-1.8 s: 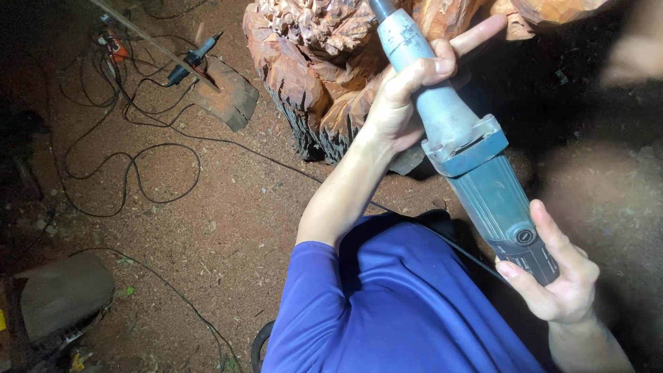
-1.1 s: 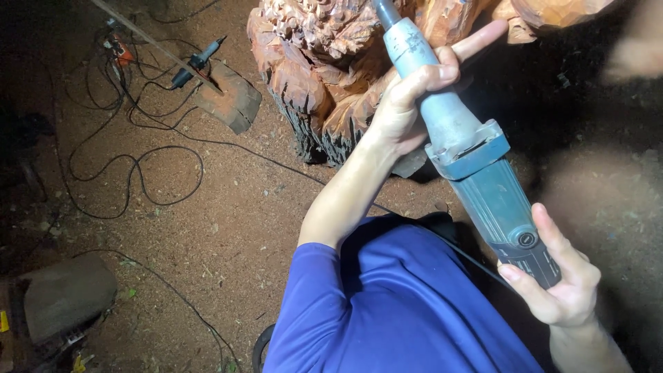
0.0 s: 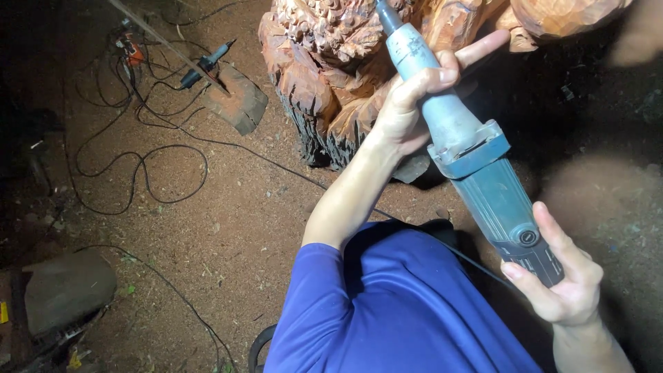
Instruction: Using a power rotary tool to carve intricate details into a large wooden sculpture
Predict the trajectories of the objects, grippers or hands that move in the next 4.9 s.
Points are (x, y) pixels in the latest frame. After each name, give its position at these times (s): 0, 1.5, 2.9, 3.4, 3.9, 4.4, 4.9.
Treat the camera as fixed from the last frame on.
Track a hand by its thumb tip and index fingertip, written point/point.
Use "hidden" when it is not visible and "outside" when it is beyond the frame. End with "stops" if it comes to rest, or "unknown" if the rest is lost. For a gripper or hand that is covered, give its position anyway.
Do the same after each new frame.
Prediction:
right hand: (509, 265)/(543, 210) (513, 262)/(543, 206) (497, 258)/(531, 206) (484, 248)/(486, 266) (490, 263)/(523, 208) stops

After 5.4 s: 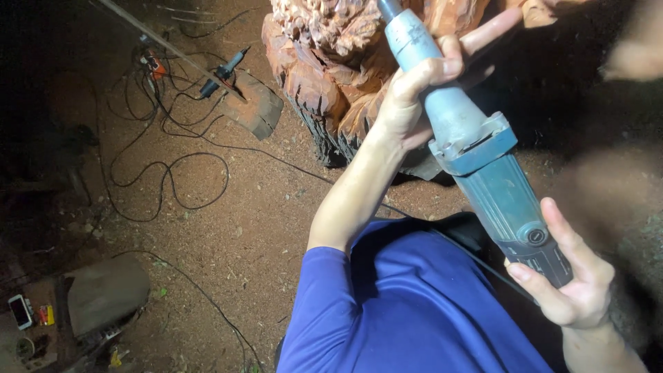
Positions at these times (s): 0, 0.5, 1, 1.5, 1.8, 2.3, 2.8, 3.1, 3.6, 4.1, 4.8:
left hand: (459, 70)/(451, 77) (472, 58)/(460, 68) (473, 54)/(463, 65) (461, 63)/(446, 77) (459, 63)/(454, 67) (454, 67)/(439, 82) (447, 69)/(441, 86) (450, 71)/(451, 74) (443, 74)/(445, 79) (459, 69)/(448, 83) (451, 71)/(444, 87)
right hand: (516, 265)/(549, 205) (520, 272)/(555, 206) (515, 269)/(550, 206) (526, 267)/(558, 202) (528, 266)/(563, 201) (530, 266)/(563, 202) stops

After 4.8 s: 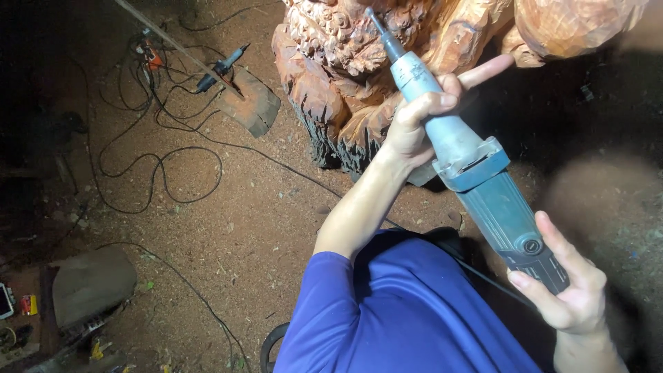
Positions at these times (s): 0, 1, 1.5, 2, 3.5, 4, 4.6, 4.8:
large teal and silver rotary grinder: (470, 166) (476, 166) (476, 168) (459, 196) (411, 172) (410, 171) (432, 173) (430, 170)
left hand: (453, 104)/(446, 116) (467, 97)/(464, 105) (469, 98)/(467, 108) (486, 127)/(495, 114) (450, 96)/(471, 77) (446, 97)/(474, 75) (463, 91)/(486, 64) (459, 88)/(487, 62)
right hand: (515, 274)/(544, 219) (513, 276)/(544, 220) (512, 279)/(542, 223) (460, 293)/(501, 250) (381, 288)/(440, 249) (377, 286)/(435, 249) (409, 292)/(464, 253) (410, 291)/(466, 251)

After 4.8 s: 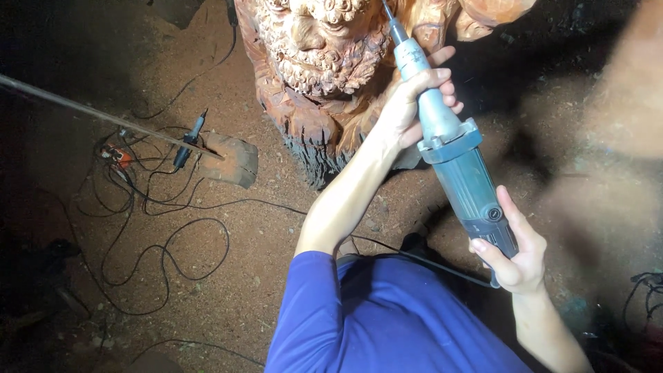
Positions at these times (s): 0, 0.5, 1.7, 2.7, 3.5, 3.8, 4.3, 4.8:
large teal and silver rotary grinder: (450, 142) (451, 141) (511, 114) (503, 109) stops
left hand: (448, 74)/(456, 49) (449, 74)/(454, 51) (451, 41)/(459, 56) (449, 36)/(450, 51) (455, 38)/(457, 53) (463, 36)/(465, 52) (465, 37)/(464, 56) (458, 41)/(458, 56)
right hand: (476, 242)/(504, 190) (478, 241)/(505, 188) (605, 263)/(612, 178) (595, 259)/(605, 179) (596, 262)/(612, 191) (597, 260)/(613, 190) (591, 257)/(607, 184) (585, 258)/(600, 185)

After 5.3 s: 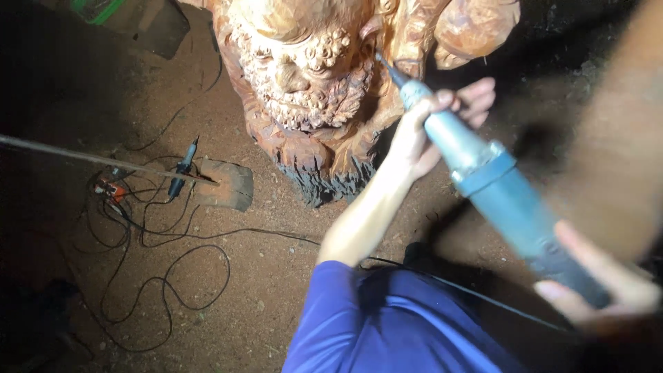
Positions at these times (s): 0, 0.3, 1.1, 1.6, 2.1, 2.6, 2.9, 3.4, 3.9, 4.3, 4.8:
large teal and silver rotary grinder: (483, 170) (444, 176) (437, 173) (436, 172) (436, 173) (435, 175) (430, 176) (426, 171) stops
left hand: (452, 100)/(454, 107) (439, 103)/(437, 93) (433, 102)/(432, 97) (433, 103)/(432, 96) (431, 106)/(432, 97) (430, 111)/(434, 94) (434, 113)/(440, 101) (426, 106)/(414, 99) (413, 111)/(411, 105) (420, 108)/(418, 102) (427, 110)/(423, 107)
right hand: (536, 287)/(559, 230) (469, 275)/(495, 235) (458, 274)/(484, 233) (460, 275)/(485, 233) (461, 276)/(486, 232) (463, 276)/(487, 233) (449, 267)/(472, 229) (455, 258)/(471, 221) (455, 258)/(471, 226) (446, 256)/(465, 223) (439, 261)/(462, 226)

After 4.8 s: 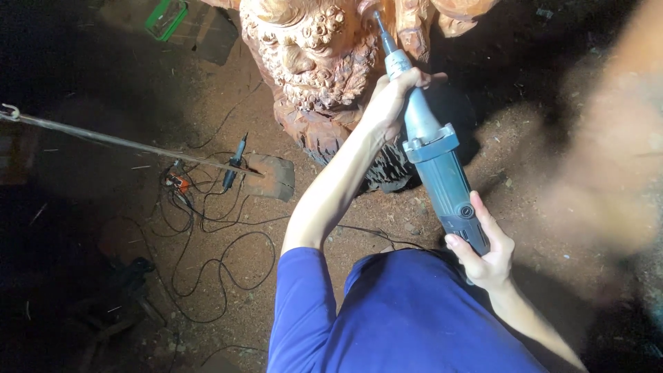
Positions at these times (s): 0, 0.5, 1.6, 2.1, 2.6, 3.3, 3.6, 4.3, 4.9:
large teal and silver rotary grinder: (431, 145) (437, 211) (373, 306) (411, 251) (502, 130) (489, 104) stops
left hand: (430, 79)/(430, 77) (430, 152)/(448, 133) (385, 260)/(387, 256) (398, 194)/(410, 189) (443, 76)/(440, 39) (429, 58)/(439, 34) stops
right hand: (449, 234)/(473, 197) (461, 294)/(483, 254) outside/(405, 344) (435, 338)/(442, 324) (605, 217)/(609, 156) (606, 175)/(594, 112) (603, 169)/(592, 109) (606, 162)/(593, 101) (602, 174)/(595, 112)

